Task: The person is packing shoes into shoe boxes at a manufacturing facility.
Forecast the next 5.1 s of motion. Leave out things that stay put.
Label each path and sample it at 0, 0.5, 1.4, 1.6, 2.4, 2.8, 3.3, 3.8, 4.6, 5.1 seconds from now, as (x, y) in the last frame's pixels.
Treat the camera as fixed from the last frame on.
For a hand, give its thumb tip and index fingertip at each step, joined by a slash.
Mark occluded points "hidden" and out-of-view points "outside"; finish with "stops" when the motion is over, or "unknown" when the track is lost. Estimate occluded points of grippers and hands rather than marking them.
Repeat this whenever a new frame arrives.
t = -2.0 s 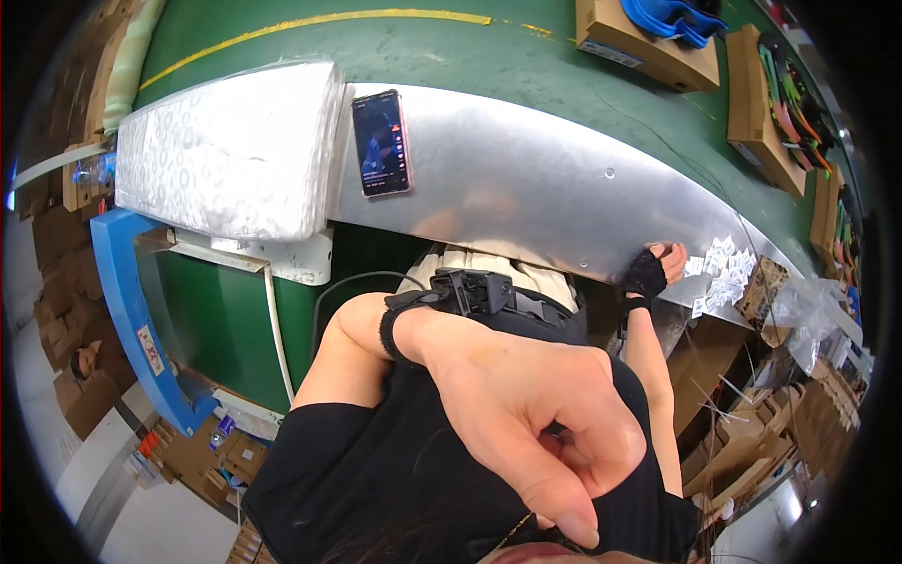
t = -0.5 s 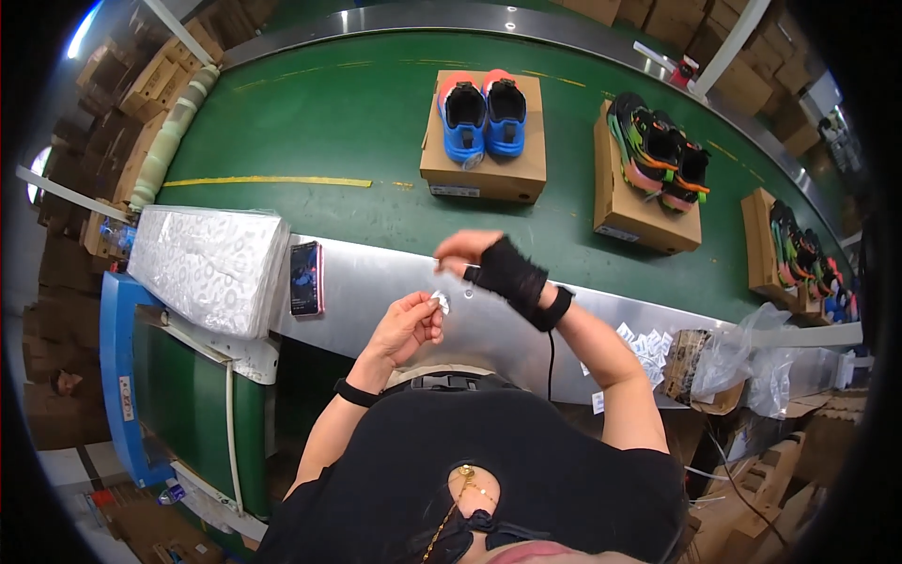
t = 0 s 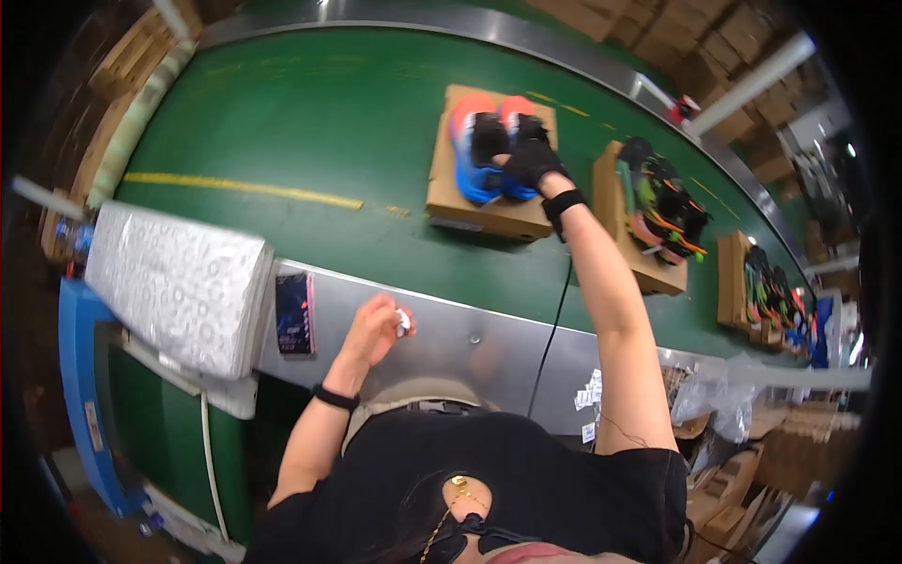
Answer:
brown 361° kids shoe box: (490, 176) (490, 176) (603, 243) (575, 233) (485, 233) (490, 227) (504, 230) (489, 202) stops
blue and orange sneaker: (478, 145) (485, 275) (499, 389) stops
blue and orange sneaker: (523, 138) (511, 216) (531, 355) stops
white patterned wrapping paper sheet: (180, 285) (180, 285) (180, 285) (180, 285) (180, 285) (181, 287) (177, 288) (322, 289) (500, 210) (515, 217)
small white desiccant packet: (403, 323) (404, 223) hidden hidden (449, 245) (449, 245) (449, 245) hidden hidden hidden
left hand: (399, 310)/(397, 314) (393, 185)/(404, 201) (594, 285)/(566, 255) (563, 237)/(548, 241) (323, 263)/(318, 251) (217, 305)/(201, 297) (174, 305)/(172, 309) (299, 185)/(290, 135) (430, 224)/(417, 191) (381, 220)/(384, 229)
right hand: (500, 161)/(516, 129) (547, 260)/(549, 253) (592, 318)/(608, 280) (579, 304)/(599, 262) (534, 309)/(537, 283) (485, 296)/(468, 275) (503, 292)/(484, 274) (451, 342)/(445, 277) (692, 246)/(677, 263) (681, 288)/(687, 291)

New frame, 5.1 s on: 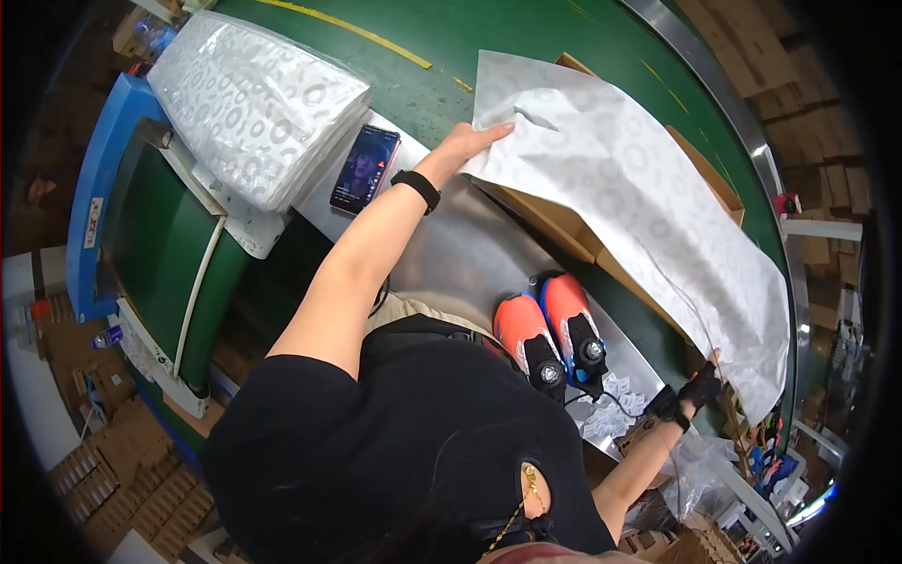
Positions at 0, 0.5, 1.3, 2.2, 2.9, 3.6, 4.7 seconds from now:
brown 361° kids shoe box: (592, 226) (592, 226) (592, 226) (592, 226) (592, 226) (592, 226) (577, 140)
blue and orange sneaker: (530, 343) (530, 343) (530, 343) (574, 328) (534, 306) (533, 119) hidden
blue and orange sneaker: (574, 329) (574, 329) (634, 206) hidden hidden hidden hidden
white patterned wrapping paper sheet: (634, 197) (673, 217) (614, 160) (636, 181) (586, 156) (586, 156) hidden
left hand: (510, 127)/(501, 138) (554, 162)/(549, 161) (469, 67)/(449, 78) (565, 216)/(562, 190) (501, 313)/(528, 261) (523, 162)/(510, 137) (521, 134)/(507, 151)
right hand: (716, 352)/(716, 358) (528, 400)/(541, 389) (636, 222)/(637, 229) (595, 374)/(609, 371) (558, 329)/(563, 318) (627, 244)/(670, 231) (599, 250)/(597, 208)

